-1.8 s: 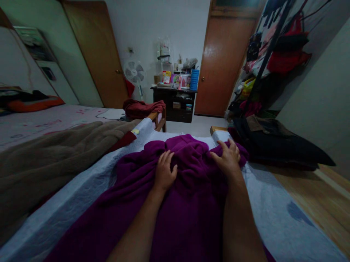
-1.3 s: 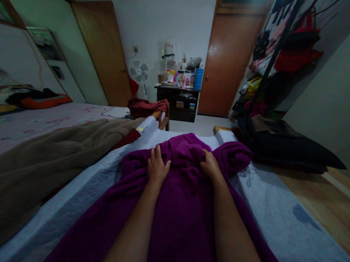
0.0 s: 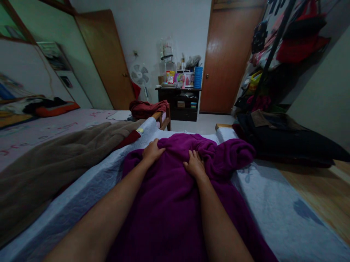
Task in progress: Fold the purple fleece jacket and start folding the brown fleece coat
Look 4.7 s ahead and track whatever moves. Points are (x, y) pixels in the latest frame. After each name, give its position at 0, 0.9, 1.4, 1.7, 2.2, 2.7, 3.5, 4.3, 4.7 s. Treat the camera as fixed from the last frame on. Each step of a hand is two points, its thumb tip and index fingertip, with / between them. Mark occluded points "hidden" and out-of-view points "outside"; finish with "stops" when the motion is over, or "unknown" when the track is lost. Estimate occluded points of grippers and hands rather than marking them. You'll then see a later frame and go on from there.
purple fleece jacket: (175, 200) (178, 197) (179, 194) (179, 193) (179, 191) (180, 190) (180, 191) (180, 184) (181, 186)
left hand: (166, 148)/(161, 143) (171, 143)/(174, 136) (170, 142)/(163, 135) (168, 142)/(167, 140) (163, 143)/(163, 142) (172, 139)/(167, 139) (175, 146)/(171, 146) (159, 122)/(158, 122) unknown

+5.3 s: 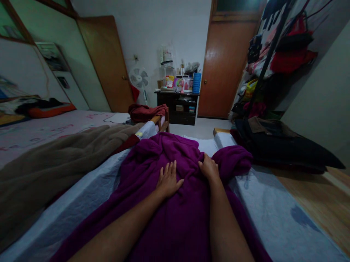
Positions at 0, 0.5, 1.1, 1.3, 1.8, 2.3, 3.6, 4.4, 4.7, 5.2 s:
purple fleece jacket: (179, 198) (178, 203) (180, 205) (180, 207) (180, 208) (183, 201) (184, 189) (185, 189) (187, 191) (186, 188)

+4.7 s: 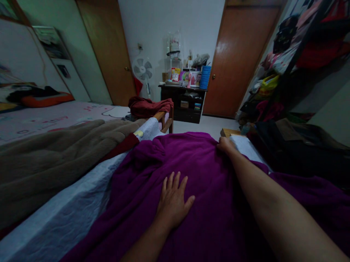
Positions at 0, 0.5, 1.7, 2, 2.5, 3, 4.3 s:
purple fleece jacket: (194, 205) (194, 205) (191, 207) (188, 208) (188, 210) (185, 204) (187, 201)
right hand: (218, 146)/(219, 144) (216, 144)/(217, 148) (210, 149)/(215, 146) (199, 156)/(202, 149) (197, 168)/(201, 160) stops

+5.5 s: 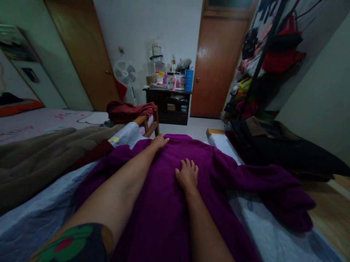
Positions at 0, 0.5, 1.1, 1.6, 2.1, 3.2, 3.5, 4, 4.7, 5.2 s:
purple fleece jacket: (167, 201) (168, 201) (168, 200) (165, 202) (165, 200) (166, 194) (167, 193) (167, 196) (172, 194) (170, 191)
left hand: (168, 138)/(163, 136) (168, 138)/(166, 138) (170, 145)/(164, 136) (160, 165)/(155, 157) (157, 170)/(153, 161) (143, 168)/(143, 168) (144, 171)/(149, 162) (147, 171)/(151, 163) (165, 144)/(163, 135) (164, 139)/(164, 135)
right hand: (177, 169)/(182, 161) (180, 167)/(182, 160) (178, 168)/(181, 161) (176, 171)/(181, 162) (191, 147)/(190, 148) (194, 140)/(196, 139) (187, 139)/(189, 138) (178, 146)/(180, 141) (197, 145)/(197, 144) (200, 143)/(198, 141)

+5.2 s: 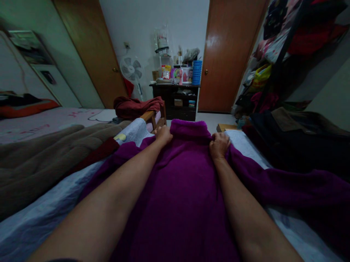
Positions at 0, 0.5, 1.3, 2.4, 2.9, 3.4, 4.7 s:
purple fleece jacket: (182, 193) (183, 191) (181, 196) (178, 260) outside outside (172, 235)
left hand: (173, 135)/(172, 132) (169, 133)/(167, 131) (168, 149)/(166, 145) outside/(150, 232) unknown
right hand: (214, 140)/(212, 138) (212, 137)/(213, 133) (197, 148)/(203, 142) (239, 250)/(234, 221) (273, 253)/(264, 246) outside/(199, 238) outside/(199, 239)

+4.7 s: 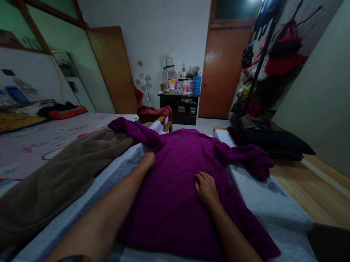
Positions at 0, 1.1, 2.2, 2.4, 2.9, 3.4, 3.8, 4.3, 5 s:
purple fleece jacket: (180, 182) (184, 180) (185, 176) (187, 173) (186, 172) (185, 172) (184, 171) (184, 173) (181, 181)
left hand: (157, 159)/(157, 158) (164, 151)/(163, 148) (168, 146)/(166, 145) (171, 144)/(170, 141) (173, 141)/(168, 138) (176, 139)/(174, 135) (179, 139)/(173, 136) (177, 154)/(177, 150) (215, 181)/(218, 178)

